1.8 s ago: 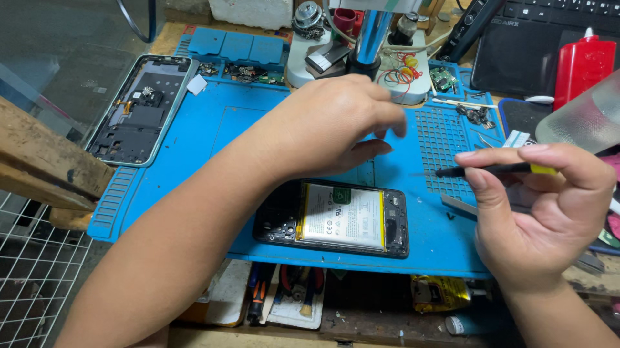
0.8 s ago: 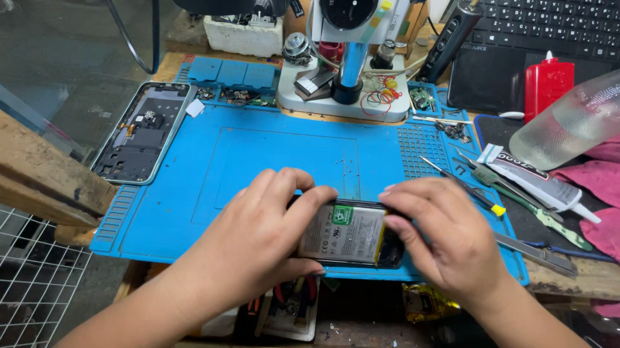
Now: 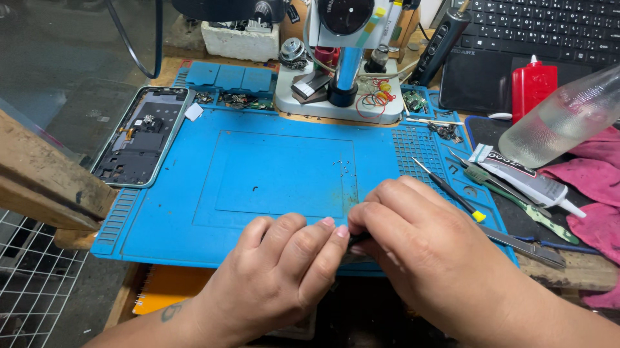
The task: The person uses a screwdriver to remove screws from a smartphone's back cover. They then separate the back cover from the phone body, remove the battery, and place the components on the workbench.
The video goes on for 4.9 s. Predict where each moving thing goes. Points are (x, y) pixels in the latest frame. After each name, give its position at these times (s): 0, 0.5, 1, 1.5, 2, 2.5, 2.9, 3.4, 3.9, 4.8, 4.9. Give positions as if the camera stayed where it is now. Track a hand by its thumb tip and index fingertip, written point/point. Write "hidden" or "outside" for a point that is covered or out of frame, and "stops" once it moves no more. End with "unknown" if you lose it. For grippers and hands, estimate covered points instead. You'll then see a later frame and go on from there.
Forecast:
black smartphone body: (355, 244) (357, 240) (366, 243) (359, 250) (403, 328) (395, 294) (391, 285) (391, 282) (391, 277) (381, 281) (385, 283)
black plastic phone midframe: (355, 240) (357, 234) (366, 235) (359, 245) (407, 347) (393, 334) (393, 317) (391, 301) (394, 288) (381, 281) (385, 283)
phone battery with yellow edges: (353, 243) (363, 252) (368, 250) hidden hidden hidden hidden hidden hidden hidden hidden
left hand: (326, 263)/(340, 229) (325, 259)/(343, 234) (320, 261)/(341, 234) (320, 249)/(345, 212) outside/(449, 257) outside/(412, 251) outside/(396, 238) (389, 343)/(406, 244) (388, 336)/(409, 237) outside/(398, 243) outside/(397, 247)
right hand: (369, 245)/(354, 224) (364, 248)/(382, 224) (398, 246)/(416, 227) (355, 259)/(394, 233) (436, 344)/(452, 308) (417, 290)/(416, 301) (413, 332)/(425, 278) outside/(417, 266) (423, 306)/(422, 239) (402, 320)/(429, 219) (402, 314)/(431, 222)

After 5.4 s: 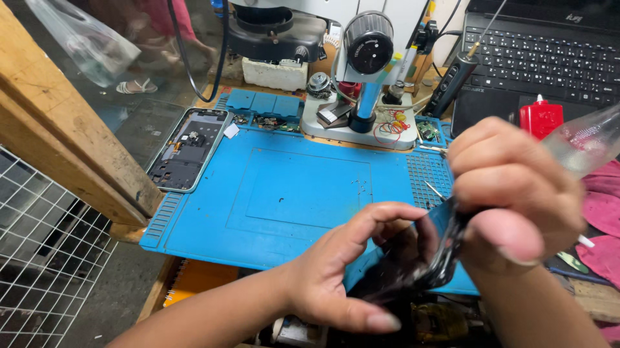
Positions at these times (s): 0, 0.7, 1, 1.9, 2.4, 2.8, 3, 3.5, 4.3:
black smartphone body: (407, 256) (389, 195) (386, 191) (388, 196) (382, 194) (393, 195) (386, 192) (382, 191) (395, 207)
black plastic phone midframe: (426, 269) (389, 195) (386, 191) (388, 196) (382, 194) (393, 195) (386, 192) (382, 191) (395, 207)
left hand: (386, 321)/(415, 214) (351, 231)/(392, 198) (350, 231)/(388, 191) (347, 234)/(369, 173) (346, 230)/(376, 174) (349, 235)/(378, 178) (347, 228)/(377, 177) (345, 223)/(377, 177) (358, 238)/(365, 166)
right hand: (492, 234)/(460, 188) (437, 132)/(420, 151) (443, 130)/(414, 151) (392, 201)/(398, 180) (389, 202)/(388, 176) (408, 194)/(421, 162) (401, 194)/(412, 164) (396, 191)/(405, 167) (384, 212)/(392, 200)

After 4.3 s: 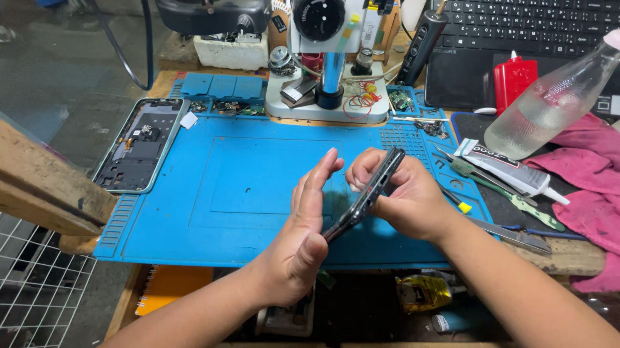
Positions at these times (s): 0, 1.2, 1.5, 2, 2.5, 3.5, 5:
black smartphone body: (364, 195) (322, 203) (320, 198) (316, 210) (336, 194) (330, 189) (292, 195)
black plastic phone midframe: (364, 195) (324, 203) (322, 198) (318, 210) (338, 194) (336, 196) (310, 211)
left hand: (314, 243)/(328, 152) (294, 232)/(348, 139) (294, 225)/(347, 136) (304, 219)/(343, 127) (317, 231)/(356, 139) (306, 212)/(345, 139) (260, 239)/(323, 157)
right hand: (355, 200)/(364, 186) (335, 188)/(344, 144) (340, 193)/(347, 142) (342, 193)/(332, 162) (346, 214)/(340, 208) (336, 178)/(345, 141) (331, 212)/(342, 182)

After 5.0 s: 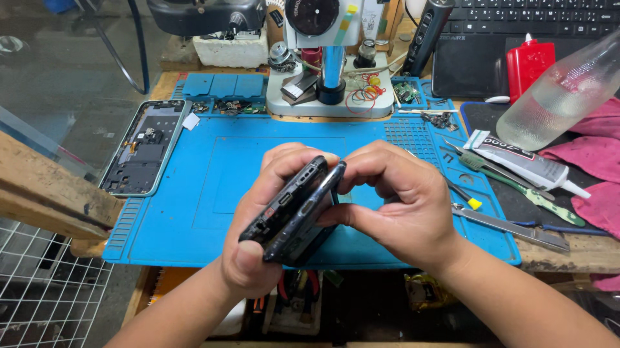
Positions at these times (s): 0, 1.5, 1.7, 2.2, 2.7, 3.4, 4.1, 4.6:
black smartphone body: (285, 201) (265, 182) (282, 181) (376, 196) (361, 196) (298, 173) (294, 194) (288, 194)
black plastic phone midframe: (308, 215) (305, 208) (317, 194) (425, 174) (437, 179) (436, 150) (229, 88) (198, 174)
phone battery with yellow edges: (312, 237) (286, 199) (298, 185) hidden hidden hidden hidden hidden
left hand: (248, 251)/(320, 159) (232, 222)/(289, 140) (297, 220)/(288, 132) (371, 259)/(345, 161) (369, 253)/(332, 160) (313, 227)/(271, 146) (311, 239)/(263, 155) (309, 244)/(260, 161)
right hand: (331, 215)/(341, 184) (317, 226)/(334, 194) (333, 254)/(326, 168) (371, 263)/(368, 160) (396, 202)/(386, 159) (443, 138)/(438, 97) (258, 78)/(227, 53) (270, 165)/(225, 132)

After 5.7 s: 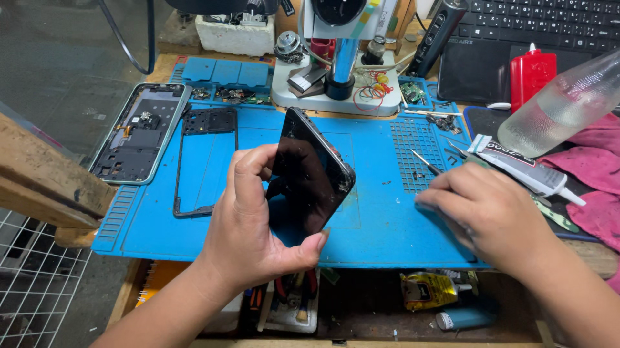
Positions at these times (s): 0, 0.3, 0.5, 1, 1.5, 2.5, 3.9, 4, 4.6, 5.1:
black smartphone body: (308, 179) (308, 179) (310, 177) (310, 177) (310, 178) (305, 179) (300, 163) (304, 167) (307, 169) (311, 170)
right hand: (445, 216)/(423, 200) (407, 192)/(393, 182) (405, 191)/(394, 180) (333, 253)/(335, 245) (426, 177)/(426, 166) (218, 137)/(204, 127) (323, 215)/(310, 194) (321, 219)/(309, 198) (320, 219)/(310, 200) (325, 218)/(313, 207)

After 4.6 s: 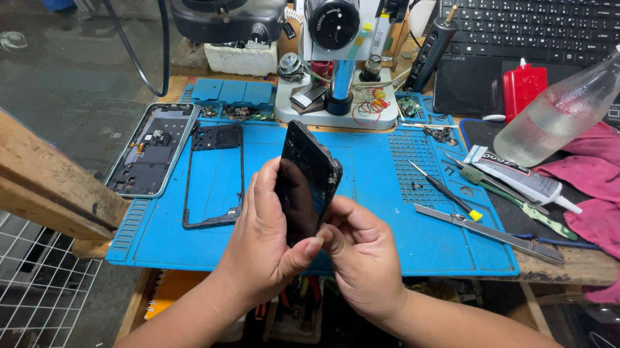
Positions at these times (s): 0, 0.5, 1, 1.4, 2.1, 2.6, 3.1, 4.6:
black smartphone body: (307, 182) (311, 183) (310, 183) (314, 191) (313, 192) (331, 224) (305, 205) (321, 317)
left hand: (322, 248)/(277, 155) (327, 244)/(283, 157) (325, 246)/(280, 156) (327, 264)/(284, 161) (334, 260)/(280, 157) (337, 307)/(307, 179) (322, 273)/(288, 172) (315, 311)/(326, 296)
right hand: (321, 229)/(311, 211) (325, 228)/(313, 218) (331, 224)/(312, 203) (333, 241)/(308, 214) (331, 234)/(324, 227) (336, 296)/(330, 259) (322, 270)/(324, 241) outside

